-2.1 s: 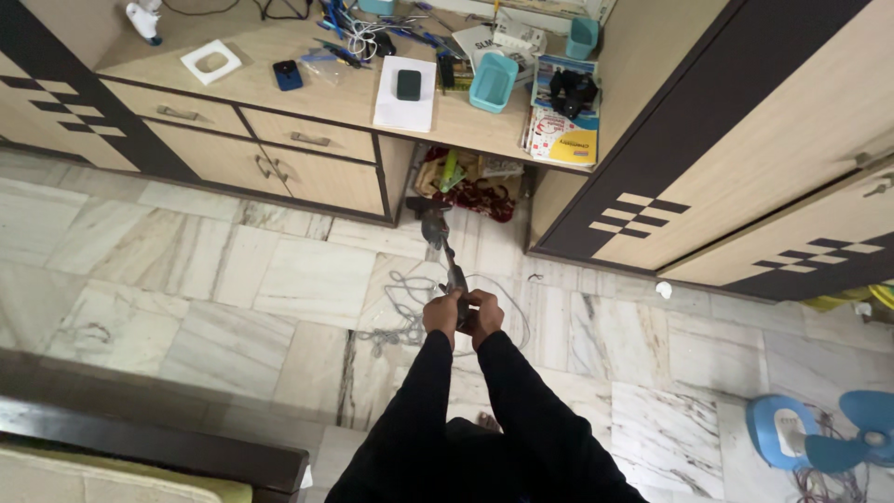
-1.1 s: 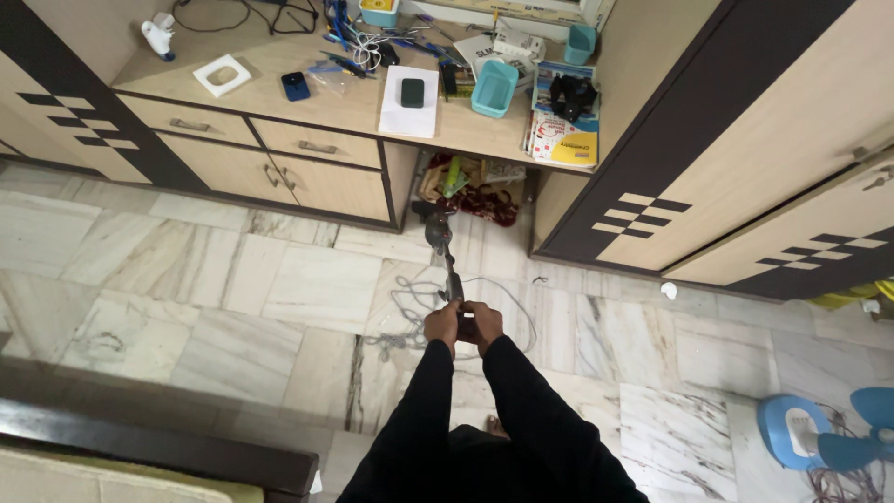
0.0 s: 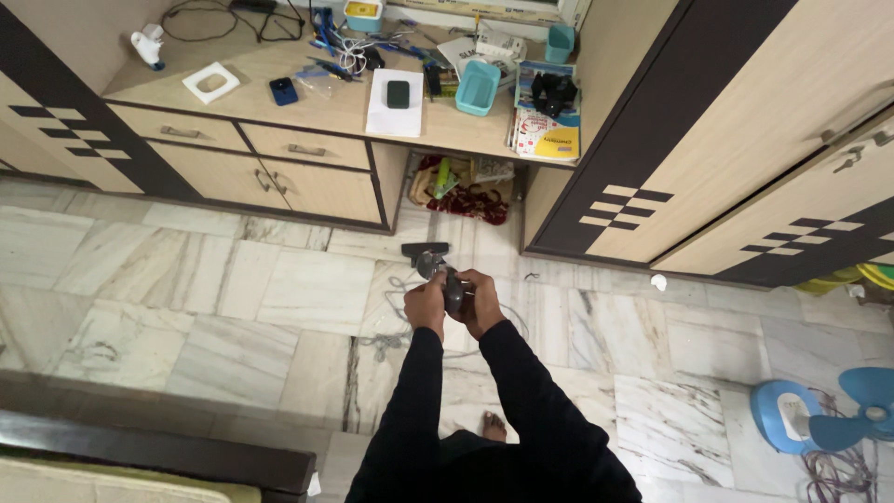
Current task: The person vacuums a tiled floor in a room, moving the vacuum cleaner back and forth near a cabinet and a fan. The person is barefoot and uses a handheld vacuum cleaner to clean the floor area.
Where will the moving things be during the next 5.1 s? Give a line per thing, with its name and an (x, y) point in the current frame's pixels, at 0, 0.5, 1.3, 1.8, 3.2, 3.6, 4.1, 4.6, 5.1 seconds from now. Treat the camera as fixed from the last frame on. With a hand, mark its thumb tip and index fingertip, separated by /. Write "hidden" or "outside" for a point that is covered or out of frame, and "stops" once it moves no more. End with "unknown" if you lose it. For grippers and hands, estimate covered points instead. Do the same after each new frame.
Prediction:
grey corded stick vacuum cleaner: (436, 270) (447, 261) (434, 283) (414, 285) (404, 266) (399, 269) (405, 251) (432, 234) (428, 244)
left hand: (441, 271)/(443, 286) (463, 287)/(462, 301) (421, 275)/(425, 301) (377, 268)/(375, 295) (353, 234)/(359, 263) (330, 242)/(335, 263) (342, 232)/(343, 249) (369, 225)/(371, 246) (378, 252)/(374, 274)
right hand: (464, 272)/(452, 283) (468, 294)/(461, 300) (443, 289)/(433, 301) (396, 289)/(384, 304) (378, 259)/(360, 268) (354, 268)/(345, 273) (355, 256)/(348, 253) (380, 251)/(370, 253) (375, 267)/(373, 262)

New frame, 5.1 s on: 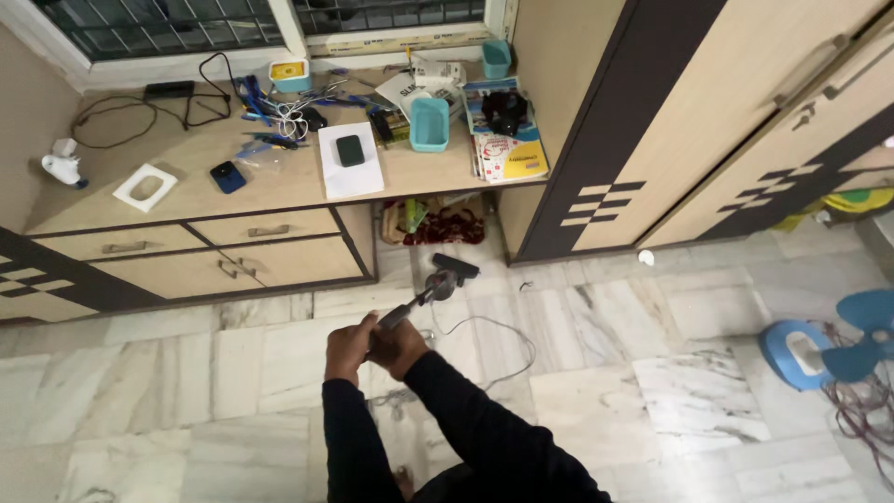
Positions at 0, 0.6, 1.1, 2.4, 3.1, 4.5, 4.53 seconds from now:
grey corded stick vacuum cleaner: (426, 295) (413, 313) (376, 330) (438, 290) (451, 300) (468, 291) (470, 294)
left hand: (375, 314)/(374, 336) (382, 303)/(381, 324) (372, 297)/(371, 322) (432, 315)/(437, 326) (451, 307)/(458, 315) (482, 336)/(489, 344) (483, 339)/(490, 347)
right hand: (374, 331)/(372, 326) (397, 317)/(390, 321) (379, 314)/(368, 322) (426, 341)/(439, 326) (471, 313)/(465, 317) (498, 334)/(489, 340) (499, 336)/(490, 342)

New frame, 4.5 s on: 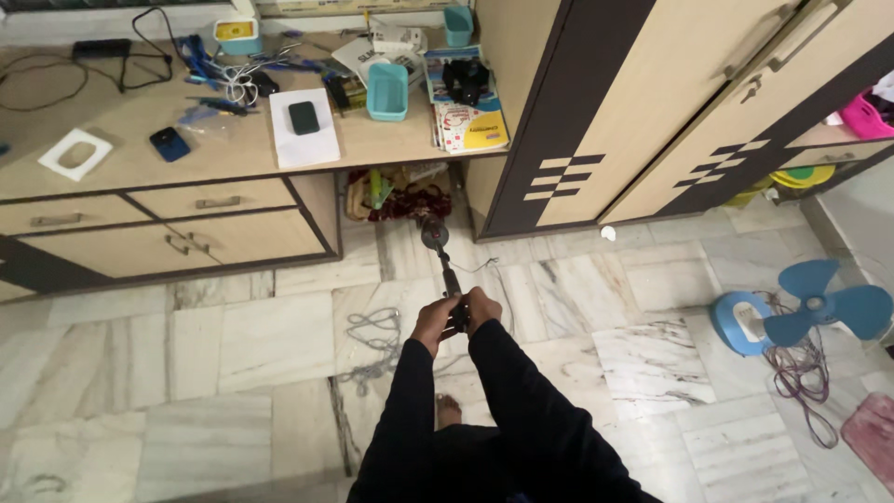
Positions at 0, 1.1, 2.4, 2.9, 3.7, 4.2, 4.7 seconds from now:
grey corded stick vacuum cleaner: (441, 251) (459, 371) (447, 405) (416, 389) (484, 370) (482, 388) (492, 372)
left hand: (455, 295)/(463, 303) (465, 405)/(469, 416) (452, 387)/(446, 403) (414, 373)/(417, 378) (456, 397)/(450, 389) (440, 406)/(441, 393) (454, 390)/(454, 380)
right hand: (472, 293)/(463, 299) (482, 396)/(472, 400) (466, 381)/(444, 371) (431, 362)/(417, 371) (456, 384)/(440, 386) (454, 386)/(430, 390) (458, 376)/(442, 380)

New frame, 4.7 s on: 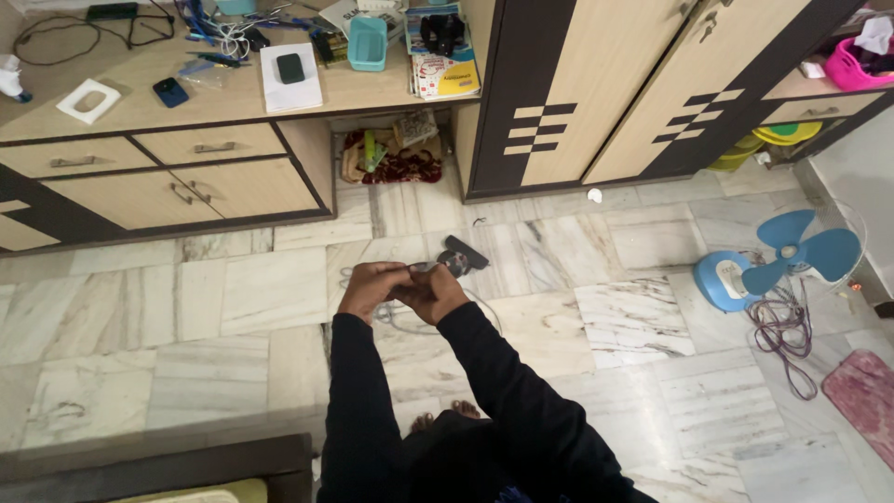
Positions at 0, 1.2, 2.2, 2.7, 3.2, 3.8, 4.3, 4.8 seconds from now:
grey corded stick vacuum cleaner: (444, 263) (479, 233) (453, 220) (418, 218) (355, 201) (347, 180) (378, 163) (399, 155)
left hand: (407, 273)/(409, 270) (465, 265)/(457, 258) (439, 250)/(435, 264) (419, 224)/(420, 238) (358, 195)/(351, 206) (327, 162)/(339, 174) (366, 130)/(376, 140) (396, 107)/(404, 125)
right hand: (413, 266)/(399, 269) (457, 266)/(454, 266) (457, 254)/(450, 251) (439, 233)/(431, 229) (347, 215)/(356, 195) (353, 184)/(346, 186) (403, 157)/(397, 161) (431, 141)/(423, 144)

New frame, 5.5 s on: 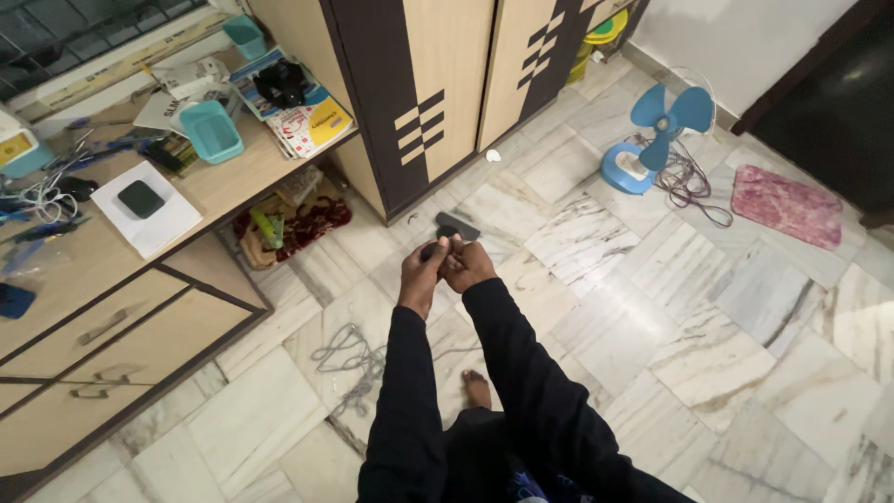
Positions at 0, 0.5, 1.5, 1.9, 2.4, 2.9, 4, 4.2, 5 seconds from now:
grey corded stick vacuum cleaner: (447, 235) (460, 241) (444, 250) (470, 225) (491, 203) (505, 187) (473, 203) (463, 197) (395, 185)
left hand: (443, 242)/(446, 241) (463, 262)/(465, 266) (439, 232)/(442, 237) (459, 225)/(462, 227) (483, 208)/(485, 212) (497, 208)/(499, 215) (463, 210)/(467, 216) (472, 202)/(469, 203) (392, 160)/(395, 167)
right hand: (458, 236)/(458, 243) (460, 273)/(458, 267) (450, 233)/(442, 234) (463, 228)/(462, 230) (471, 227)/(470, 229) (490, 225)/(491, 228) (480, 222)/(475, 224) (480, 209)/(476, 213) (405, 161)/(404, 163)

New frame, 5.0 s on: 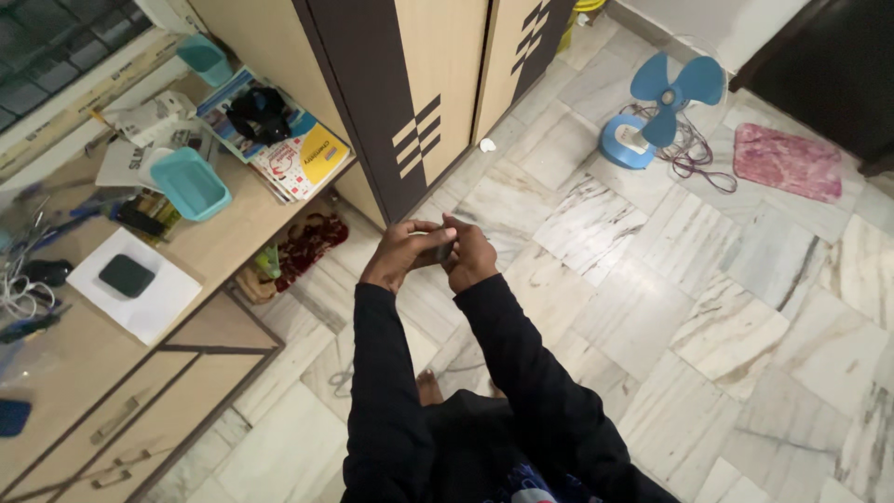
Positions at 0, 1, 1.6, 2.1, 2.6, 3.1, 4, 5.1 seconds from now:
grey corded stick vacuum cleaner: (447, 251) (469, 199) (487, 168) (504, 150) (503, 130) (460, 131) (459, 136) (505, 134)
left hand: (449, 232)/(446, 232) (483, 222)/(491, 224) (497, 173)/(503, 179) (512, 137)/(517, 146) (513, 103)/(513, 122) (470, 111)/(467, 128) (442, 119)/(445, 135) (480, 168)/(489, 173)
right hand: (452, 219)/(450, 221) (490, 210)/(487, 218) (505, 162)/(507, 170) (525, 133)/(522, 141) (523, 109)/(518, 113) (480, 117)/(471, 117) (453, 131)/(451, 133) (497, 158)/(493, 166)

